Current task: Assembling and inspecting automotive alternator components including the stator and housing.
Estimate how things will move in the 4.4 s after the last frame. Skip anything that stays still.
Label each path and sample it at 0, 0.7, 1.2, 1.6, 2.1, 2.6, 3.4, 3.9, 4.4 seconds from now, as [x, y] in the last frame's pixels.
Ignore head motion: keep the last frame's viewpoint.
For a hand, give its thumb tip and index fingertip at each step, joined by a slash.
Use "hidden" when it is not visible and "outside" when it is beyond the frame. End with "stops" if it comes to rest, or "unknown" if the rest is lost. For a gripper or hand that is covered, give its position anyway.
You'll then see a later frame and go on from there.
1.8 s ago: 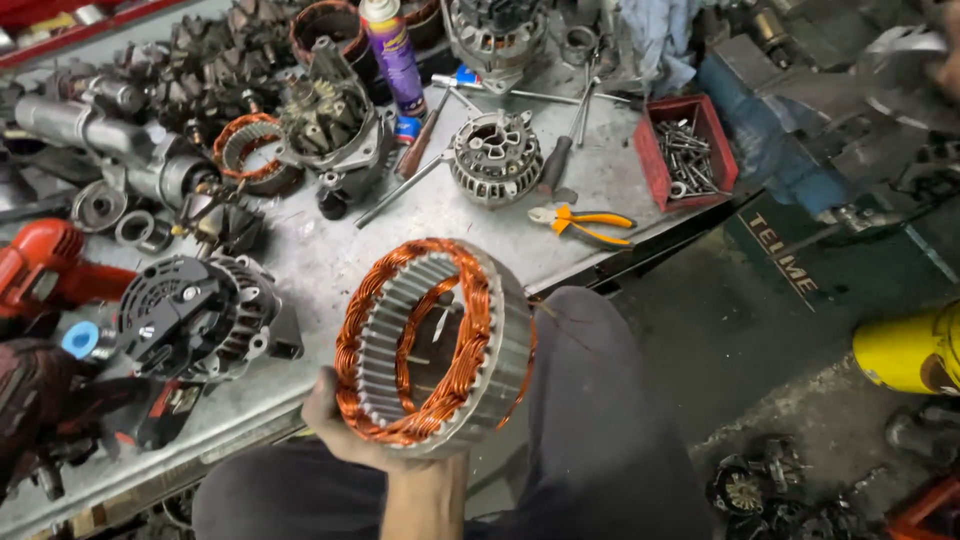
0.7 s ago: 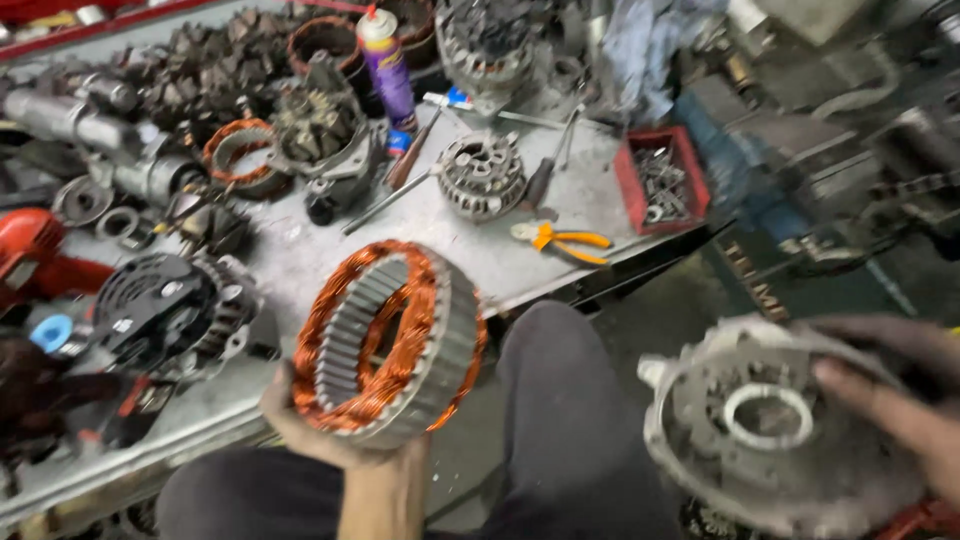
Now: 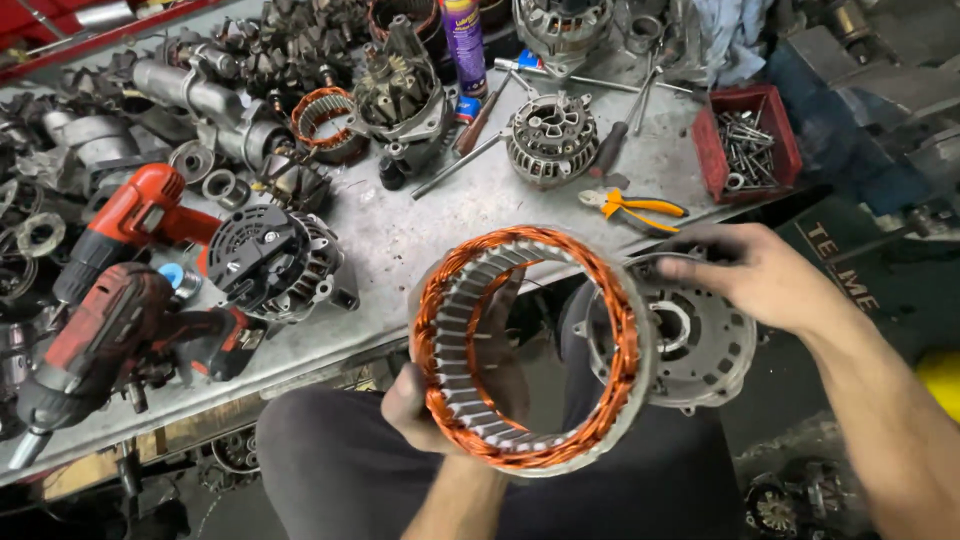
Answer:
large copper-wound stator ring: [533, 353] [707, 382] [729, 372] [734, 386] [793, 392] [745, 401] [781, 411] [760, 406] [750, 405]
grey aluminium alternator end housing: [682, 330] [654, 346] stops
left hand: [399, 377]/[441, 291] [587, 421]/[585, 279] [643, 427]/[616, 288] [640, 450]/[605, 304] [735, 520]/[608, 326] [726, 496]/[621, 369] [727, 518]/[636, 380] [735, 494]/[640, 379] [732, 466]/[651, 373]
right hand: [664, 279]/[661, 257] [865, 264]/[756, 223] [954, 342]/[830, 248] [895, 366]/[807, 265] [838, 383]/[771, 259] [759, 299]/[717, 242] unknown

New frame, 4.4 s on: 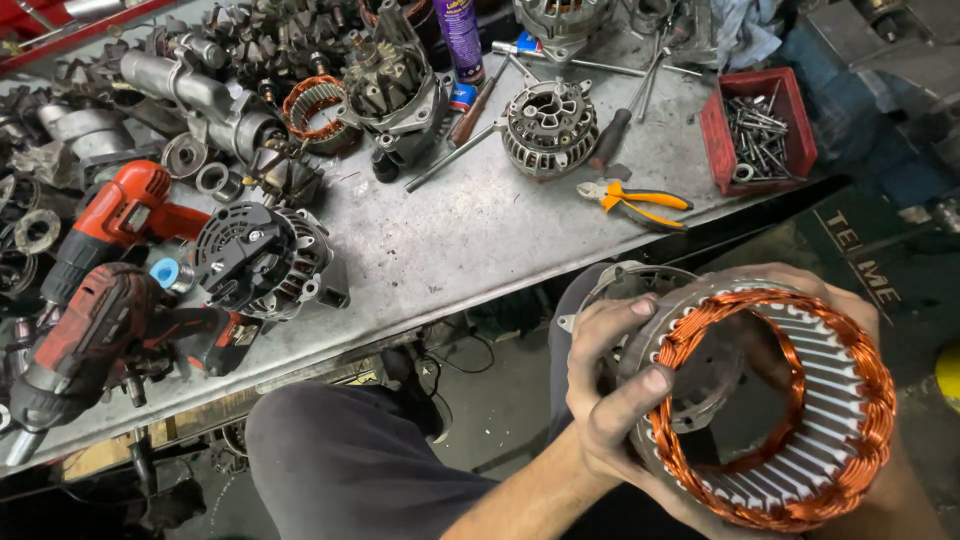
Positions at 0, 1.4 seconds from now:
left hand: [740, 471]/[654, 371] [713, 426]/[651, 364]
right hand: [857, 340]/[844, 301] [807, 321]/[770, 284]

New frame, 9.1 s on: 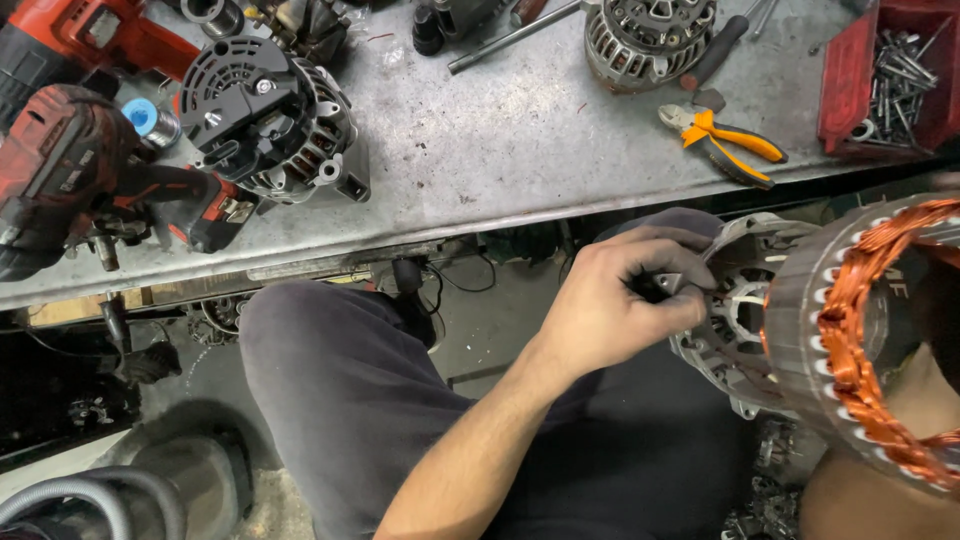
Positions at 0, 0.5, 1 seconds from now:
grey aluminium alternator end housing: [742, 312] [780, 308] [789, 317]
left hand: [692, 308]/[702, 279] [686, 313]/[690, 288] [672, 421]/[698, 375]

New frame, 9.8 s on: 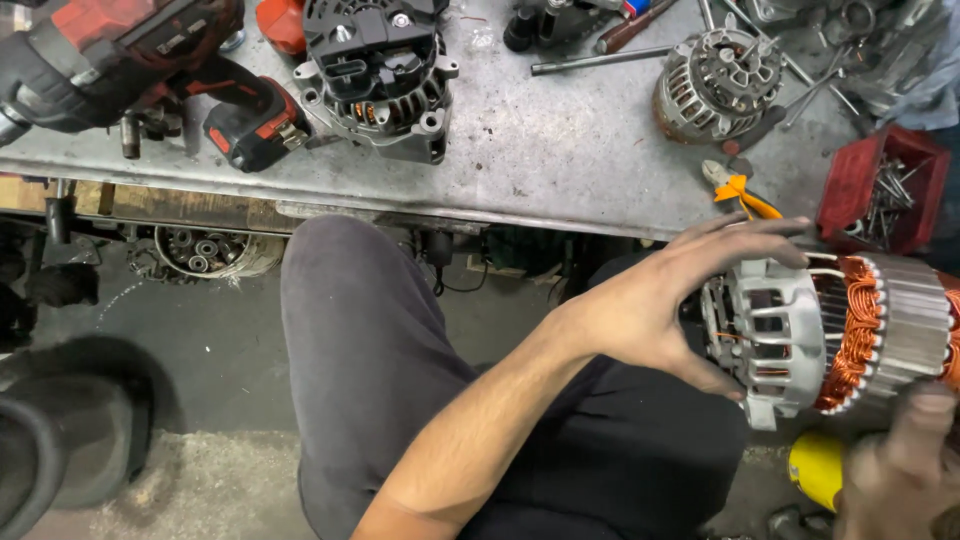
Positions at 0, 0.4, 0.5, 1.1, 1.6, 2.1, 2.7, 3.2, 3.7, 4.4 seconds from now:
large copper-wound stator ring: hidden hidden [881, 365] [876, 362] [796, 387] [749, 412] [778, 401] [768, 406] stops
grey aluminium alternator end housing: [765, 339] [765, 349] [766, 348] [752, 331] [724, 317] [729, 313] [728, 298] [734, 295] [722, 298] [723, 301]
left hand: [725, 401]/[801, 255] [719, 408]/[806, 282] [717, 407]/[810, 280] [740, 388]/[786, 242] [687, 388]/[762, 242] [688, 379]/[769, 244] [688, 364]/[751, 228] [696, 366]/[743, 257] [692, 366]/[737, 218] [697, 370]/[748, 224]

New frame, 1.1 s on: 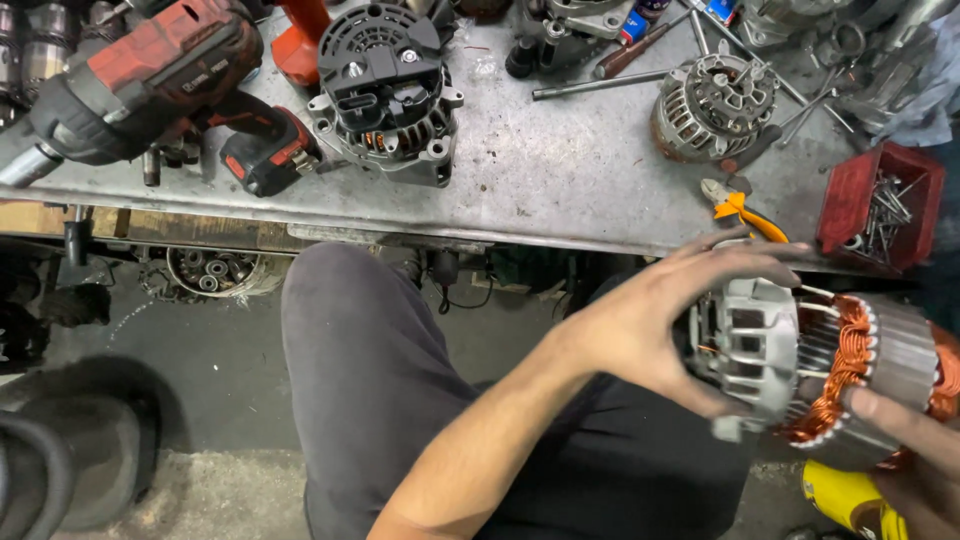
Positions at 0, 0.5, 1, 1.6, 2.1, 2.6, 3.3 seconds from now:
large copper-wound stator ring: [874, 378] [797, 404] [748, 431] [778, 419] [769, 425] stops
grey aluminium alternator end housing: [746, 353] [718, 339] [722, 335] [721, 321] [727, 318] [716, 321] [716, 323]
left hand: [737, 408]/[773, 266] [686, 409]/[750, 266] [687, 400]/[757, 269] [686, 385]/[739, 253] [694, 387]/[733, 280] [690, 387]/[726, 243] [695, 391]/[736, 249]
right hand: [848, 396]/[845, 334] [790, 430]/[800, 361] [758, 391]/[766, 358] [782, 365]/[798, 367] [767, 377]/[782, 380] [770, 378]/[786, 387] [770, 387]/[789, 387]

